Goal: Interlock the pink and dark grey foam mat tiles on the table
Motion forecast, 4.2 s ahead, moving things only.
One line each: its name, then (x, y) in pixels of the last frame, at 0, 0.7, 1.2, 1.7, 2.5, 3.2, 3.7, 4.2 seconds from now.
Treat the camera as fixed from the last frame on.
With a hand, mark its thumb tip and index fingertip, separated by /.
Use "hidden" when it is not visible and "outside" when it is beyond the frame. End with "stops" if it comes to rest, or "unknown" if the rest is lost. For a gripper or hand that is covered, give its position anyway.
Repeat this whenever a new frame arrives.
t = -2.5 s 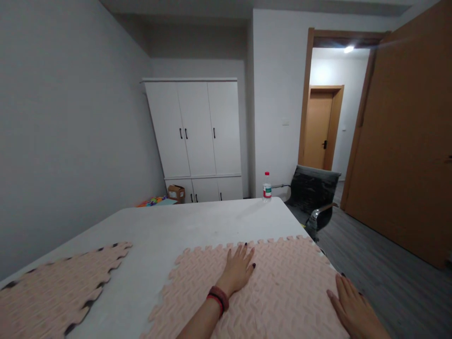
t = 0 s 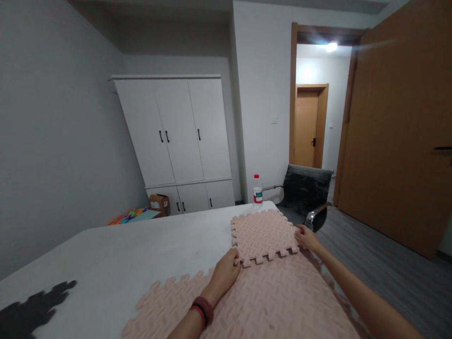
dark grey foam mat tile: (25, 318) (25, 318) (25, 318) (25, 318) (25, 318) (142, 256) (178, 237) (196, 247)
left hand: (239, 261)/(240, 260) (244, 257)/(241, 250) (249, 262)/(255, 250) (266, 279)/(260, 256) (234, 309)/(238, 280) unknown
right hand: (296, 231)/(297, 226) (287, 238)/(287, 235) (281, 240)/(283, 231) (275, 243)/(283, 231) (271, 248)/(283, 233) (273, 246)/(283, 233) (243, 228)/(240, 233) (226, 257)/(227, 243)

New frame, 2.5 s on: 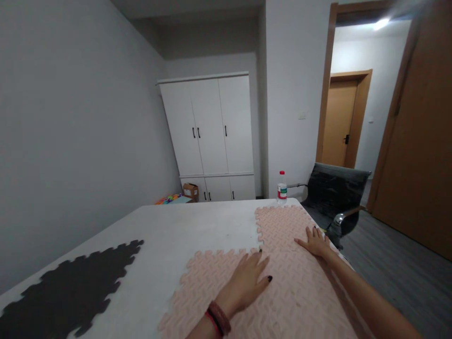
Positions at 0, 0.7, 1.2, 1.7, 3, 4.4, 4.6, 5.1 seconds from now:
dark grey foam mat tile: (74, 287) (180, 235) (220, 216) (231, 226) stops
right hand: (296, 238)/(307, 227) (298, 236)/(308, 227) (270, 216)/(266, 221) (255, 239)/(255, 228) (254, 244)/(253, 233) (304, 234)/(305, 225) stops

